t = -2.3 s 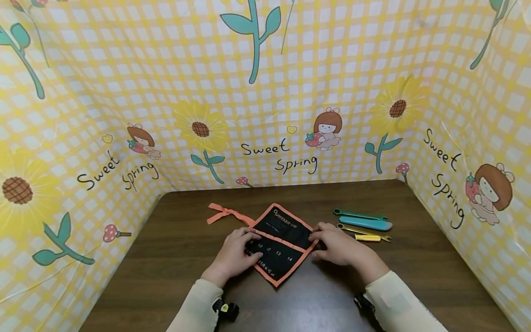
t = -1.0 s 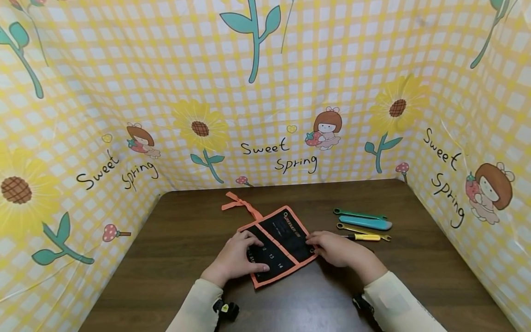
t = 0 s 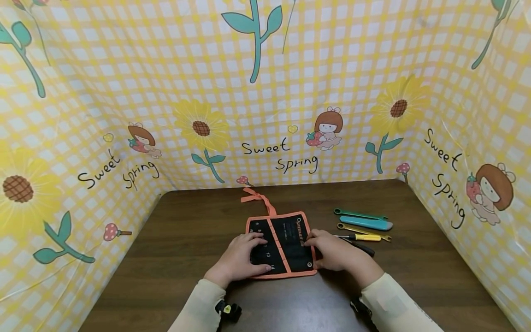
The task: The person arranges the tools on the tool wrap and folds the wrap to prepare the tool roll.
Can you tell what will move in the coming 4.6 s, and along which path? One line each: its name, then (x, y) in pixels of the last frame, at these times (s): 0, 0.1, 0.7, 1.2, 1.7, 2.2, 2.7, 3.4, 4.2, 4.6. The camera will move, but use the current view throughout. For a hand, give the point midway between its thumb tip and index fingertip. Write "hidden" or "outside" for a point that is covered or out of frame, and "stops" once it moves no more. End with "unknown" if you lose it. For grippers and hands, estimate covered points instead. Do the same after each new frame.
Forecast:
left hand: (260, 252) (261, 252) (264, 254) (274, 264) (277, 265) stops
right hand: (297, 254) (297, 255) (298, 251) (315, 228) (341, 215) (354, 213) (359, 213) (367, 219) (366, 225) (365, 224)

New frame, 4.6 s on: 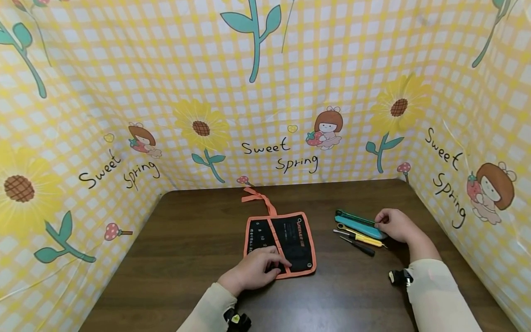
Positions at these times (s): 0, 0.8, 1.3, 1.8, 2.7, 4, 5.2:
green wrench: (362, 219) (363, 215) (364, 214) (359, 210) (344, 217) (322, 244) (318, 259)
right hand: (365, 224) (363, 218) (362, 217) (357, 212) (343, 217) (322, 242) (319, 255)

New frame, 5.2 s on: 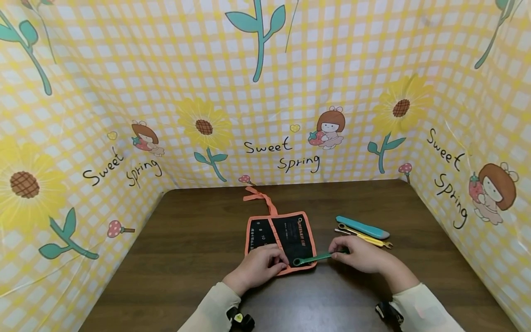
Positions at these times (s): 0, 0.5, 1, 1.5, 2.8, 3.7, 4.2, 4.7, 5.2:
green wrench: (319, 257) (318, 261) (317, 264) (317, 263) (305, 265) (298, 264) (294, 264) stops
right hand: (320, 254) (317, 258) (313, 261) (324, 262) (315, 264) (309, 262) (305, 261) (299, 263) (296, 264)

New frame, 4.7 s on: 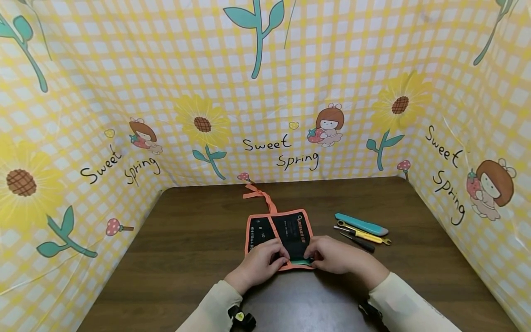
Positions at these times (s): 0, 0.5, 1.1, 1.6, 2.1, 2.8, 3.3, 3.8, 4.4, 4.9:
right hand: (299, 260) (295, 262) (296, 262) (295, 263) (295, 263) (300, 259) (310, 250) (320, 244) (331, 237) (341, 232)

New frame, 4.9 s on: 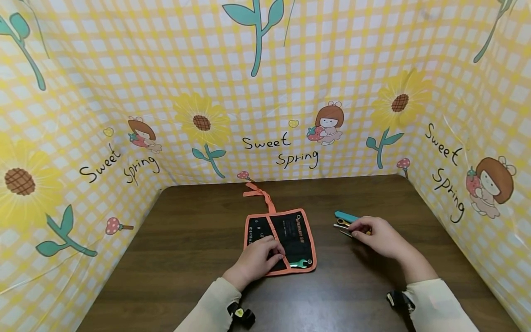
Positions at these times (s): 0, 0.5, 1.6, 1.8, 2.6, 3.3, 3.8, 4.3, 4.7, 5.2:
teal utility knife: (352, 219) (360, 222) (364, 223) (365, 222) (368, 220) (372, 219) (370, 217) (359, 218) (348, 222) (341, 225)
right hand: (341, 230) (353, 223) (362, 224) (363, 225) (366, 218) (366, 221) (365, 219) (355, 219) (345, 223) (337, 226)

